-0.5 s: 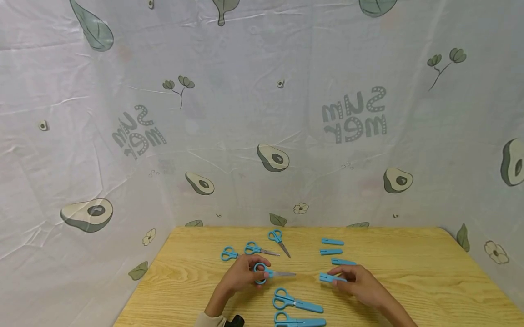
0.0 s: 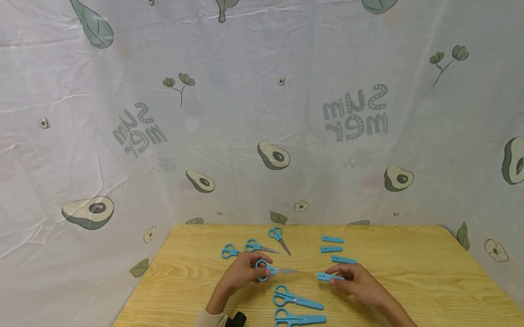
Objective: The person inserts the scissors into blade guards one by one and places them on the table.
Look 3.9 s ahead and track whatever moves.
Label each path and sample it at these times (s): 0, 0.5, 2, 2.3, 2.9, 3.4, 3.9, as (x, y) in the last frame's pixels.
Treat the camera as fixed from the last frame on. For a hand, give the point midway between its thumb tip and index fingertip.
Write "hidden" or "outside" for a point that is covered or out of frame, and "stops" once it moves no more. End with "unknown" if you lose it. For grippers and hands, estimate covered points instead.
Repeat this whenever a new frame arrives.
blue-handled scissors: (273, 271) (277, 270) (284, 274) (285, 274) (287, 274) (290, 276) (292, 275)
blue blade guard: (330, 277) (327, 278) (324, 279) (322, 279) (320, 278) stops
left hand: (276, 267) (280, 265) (286, 269) (287, 269) (289, 270) stops
right hand: (333, 277) (330, 277) (326, 279) (325, 277) (322, 278) stops

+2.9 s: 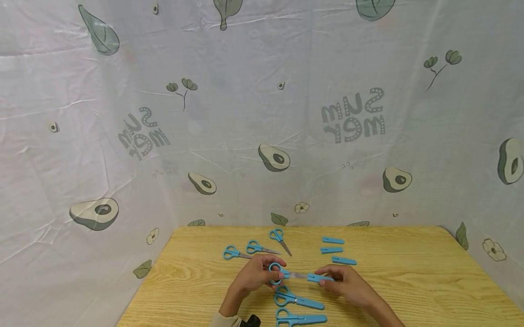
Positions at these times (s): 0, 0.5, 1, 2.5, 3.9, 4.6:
left hand: (290, 270) (292, 270) (294, 270) (296, 270) (301, 275) (303, 276)
right hand: (322, 277) (320, 278) (319, 277) (313, 273) stops

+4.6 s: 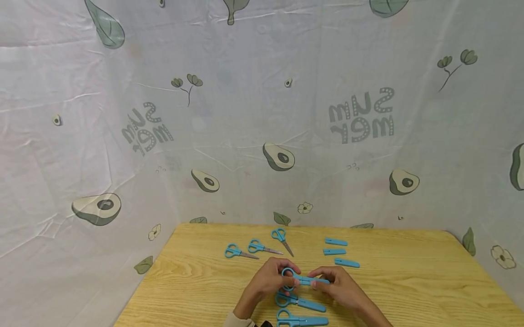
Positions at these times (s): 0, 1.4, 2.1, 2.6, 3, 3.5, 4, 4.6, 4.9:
left hand: (305, 277) (298, 272) (290, 270) (288, 271) (287, 271) (286, 269) (282, 269) (265, 263) (257, 259)
right hand: (313, 278) (317, 279) (321, 282) (322, 283) (323, 284) (322, 285) (324, 285) (341, 282) (353, 279)

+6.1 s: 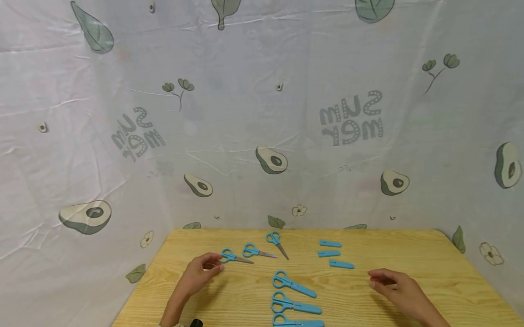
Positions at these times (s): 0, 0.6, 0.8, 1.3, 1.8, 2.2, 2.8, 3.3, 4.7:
left hand: (228, 263) (227, 262) (229, 261) (230, 258) (231, 254) (235, 251) (236, 249) (237, 250) (237, 259)
right hand: (372, 277) (374, 275) (375, 274) (369, 269) (362, 268) (357, 263) (347, 259) (345, 259) (347, 268)

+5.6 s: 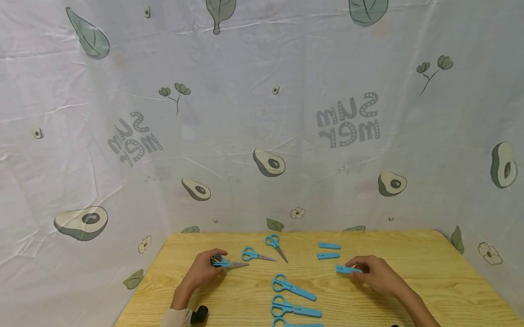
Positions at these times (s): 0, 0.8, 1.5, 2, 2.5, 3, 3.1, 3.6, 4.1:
blue-handled scissors: (229, 264) (230, 268) (229, 271) (229, 272) (232, 275) (239, 270) (242, 270) (256, 271) (259, 271)
blue blade guard: (349, 270) (350, 273) (349, 276) (351, 279) (348, 280) (343, 278) (342, 278) (337, 278) (333, 277)
left hand: (231, 262) (232, 265) (232, 267) (232, 268) (234, 270) (241, 267) (245, 267) (257, 267) (261, 266)
right hand: (352, 271) (353, 273) (353, 276) (355, 278) (352, 280) (347, 278) (345, 277) (342, 278) (336, 276)

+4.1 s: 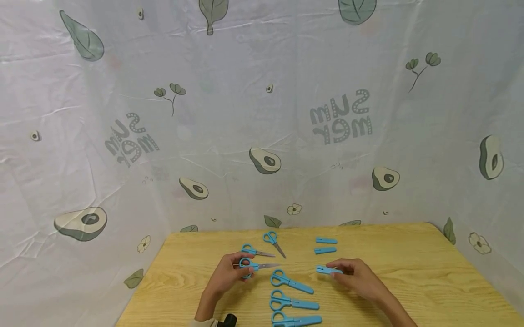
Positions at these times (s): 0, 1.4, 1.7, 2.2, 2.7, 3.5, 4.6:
blue-handled scissors: (257, 267) (272, 265) (275, 264) (279, 265) (281, 265) (287, 266) (287, 266)
blue blade guard: (329, 271) (318, 270) (316, 269) (316, 268) (312, 267) (309, 268) (308, 269)
left hand: (259, 262) (274, 261) (276, 260) (280, 261) (282, 260) (288, 260) (289, 262)
right hand: (333, 270) (322, 268) (320, 267) (320, 266) (316, 265) (313, 267) (311, 267)

